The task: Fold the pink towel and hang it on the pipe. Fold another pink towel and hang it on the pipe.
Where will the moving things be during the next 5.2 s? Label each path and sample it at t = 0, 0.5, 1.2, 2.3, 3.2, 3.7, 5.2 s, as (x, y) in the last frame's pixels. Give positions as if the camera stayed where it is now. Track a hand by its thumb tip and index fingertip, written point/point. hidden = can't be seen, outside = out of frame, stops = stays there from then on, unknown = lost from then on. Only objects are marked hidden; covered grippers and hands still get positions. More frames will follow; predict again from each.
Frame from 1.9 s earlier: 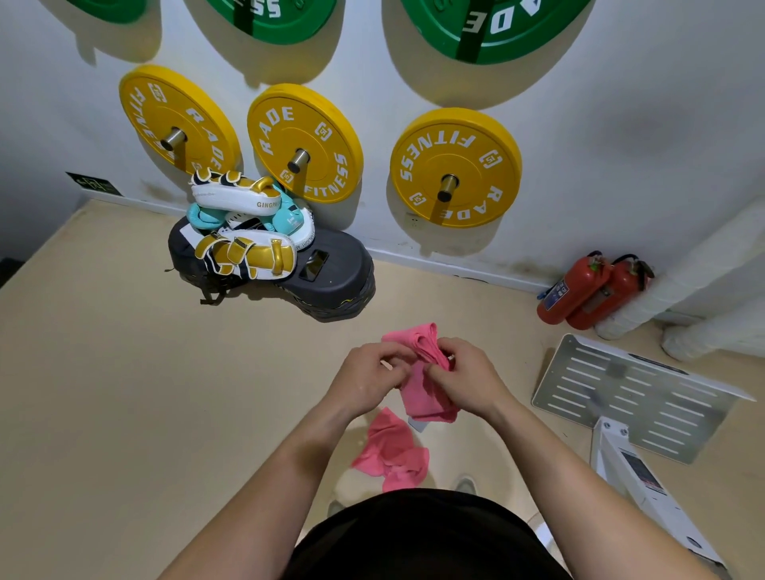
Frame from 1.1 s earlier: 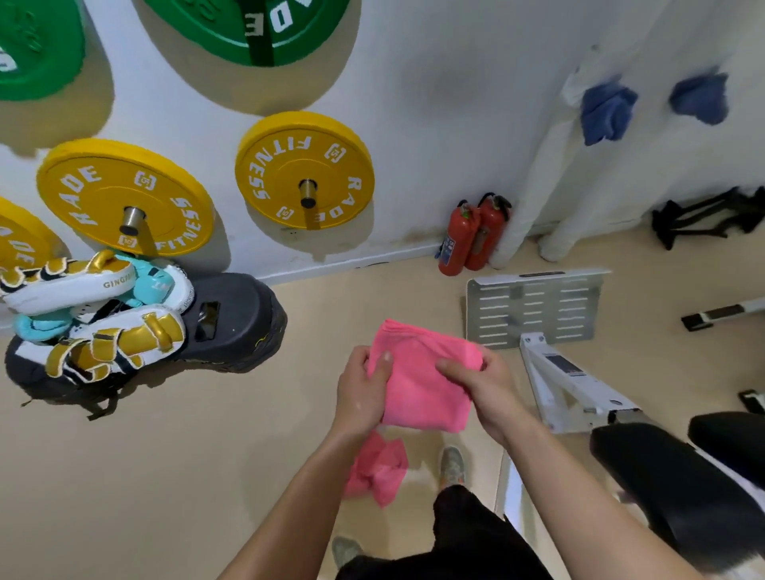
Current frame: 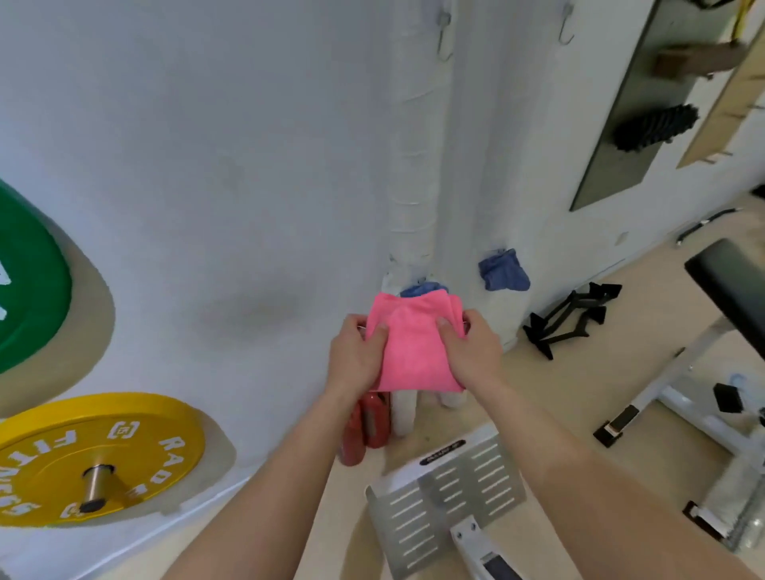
pink towel: (415, 342) (450, 78) (457, 46) (472, 40) (460, 55) hidden hidden
left hand: (383, 324)/(374, 325) (415, 74)/(406, 79) (412, 65)/(398, 47) (447, 67)/(440, 46) (233, 239)/(211, 227) outside outside
right hand: (444, 318)/(448, 329) (483, 66)/(484, 76) (474, 55)/(466, 29) (455, 67)/(454, 54) (251, 212)/(241, 192) outside outside

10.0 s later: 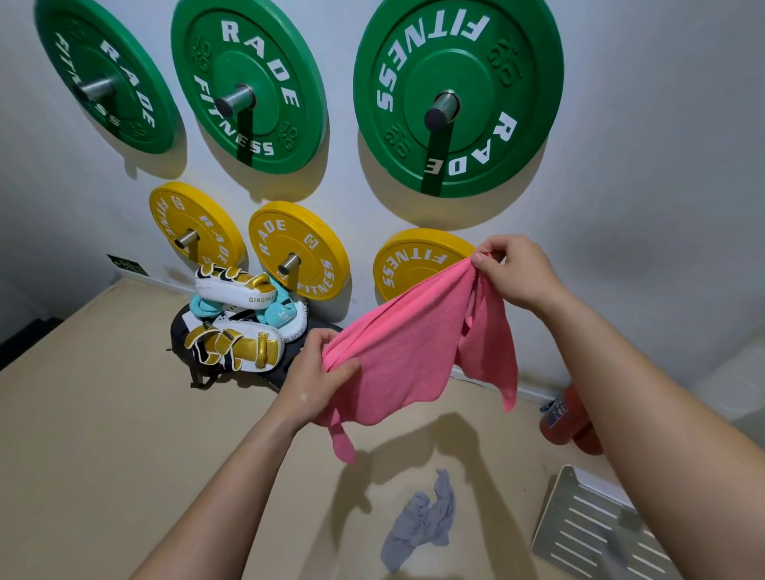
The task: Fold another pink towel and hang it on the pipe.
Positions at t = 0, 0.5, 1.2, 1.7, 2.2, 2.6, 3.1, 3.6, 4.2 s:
pink towel: (412, 344) (411, 357) (377, 457) (392, 445) (367, 483) (384, 441) (375, 402) (381, 429) (391, 434)
left hand: (357, 359)/(342, 342) (310, 365)/(317, 365) (372, 393)/(380, 390) (378, 413)/(379, 413) (371, 410)/(367, 414) (366, 416)/(365, 411) (307, 438)/(310, 436) (288, 448)/(294, 444) (305, 418)/(305, 428)
right hand: (476, 256)/(472, 266) (485, 278)/(484, 287) (395, 399)/(399, 397) (390, 408)/(381, 403) (375, 423)/(370, 412) (373, 380)/(367, 379) (419, 338)/(414, 339) (449, 359)/(447, 362) (471, 361)/(469, 366)

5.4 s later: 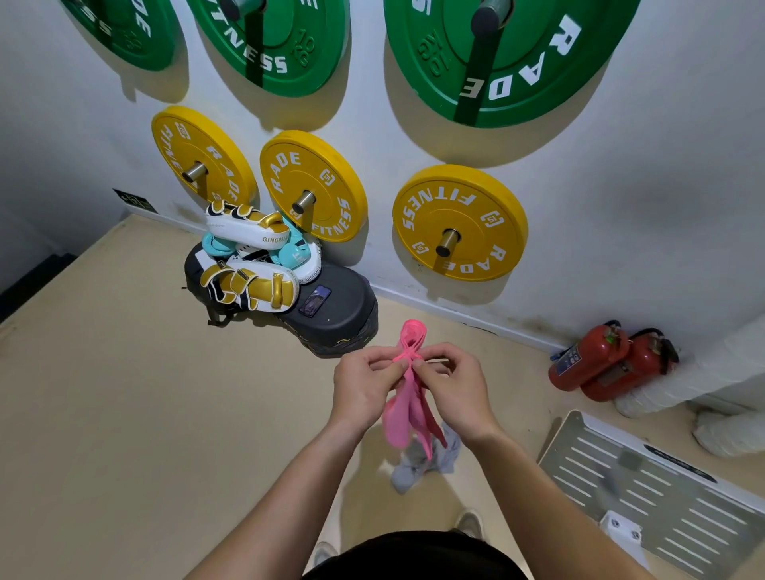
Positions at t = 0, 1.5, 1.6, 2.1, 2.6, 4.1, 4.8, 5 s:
pink towel: (410, 395) (381, 369) (386, 365) (384, 367) (430, 304) (418, 301) (406, 352) (404, 366)
left hand: (408, 361)/(408, 356) (369, 351)/(354, 344) (371, 345)/(365, 319) (393, 338)/(376, 295) (370, 366)/(371, 363) (413, 339)/(386, 287) (323, 346)/(325, 344) (328, 342)/(323, 350)
right hand: (415, 362)/(414, 361) (435, 345)/(437, 342) (442, 340)/(440, 332) (388, 311)/(396, 311) (482, 191)/(486, 204) (389, 278)/(387, 280) (488, 305)/(497, 313) (478, 322)/(484, 330)

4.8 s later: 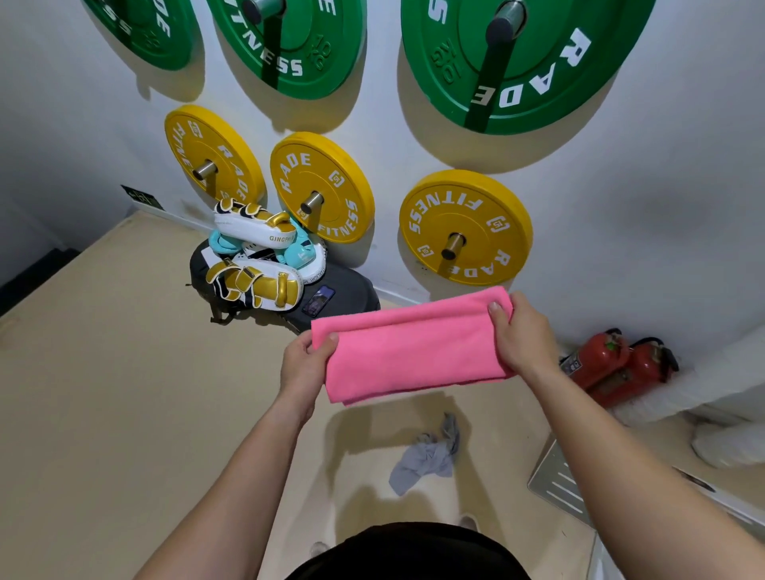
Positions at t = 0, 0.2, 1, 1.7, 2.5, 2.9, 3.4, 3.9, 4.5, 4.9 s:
pink towel: (415, 347) (413, 360) (423, 377) (659, 398) outside hidden hidden hidden outside outside
left hand: (335, 339)/(336, 337) (339, 335)/(334, 343) (406, 370)/(427, 359) (656, 354)/(632, 339) outside unknown
right hand: (497, 303)/(505, 312) (486, 320)/(491, 328) (412, 379)/(428, 360) (704, 367)/(704, 373) outside unknown

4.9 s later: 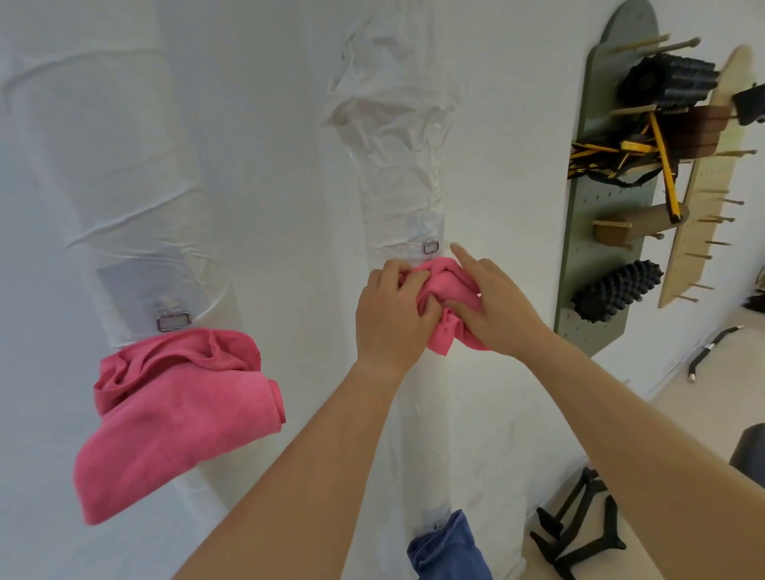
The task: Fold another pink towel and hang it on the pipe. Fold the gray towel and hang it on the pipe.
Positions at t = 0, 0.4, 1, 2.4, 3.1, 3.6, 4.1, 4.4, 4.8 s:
right hand: (447, 302)/(446, 262) (447, 298)/(446, 280) (477, 282)/(469, 247) unknown

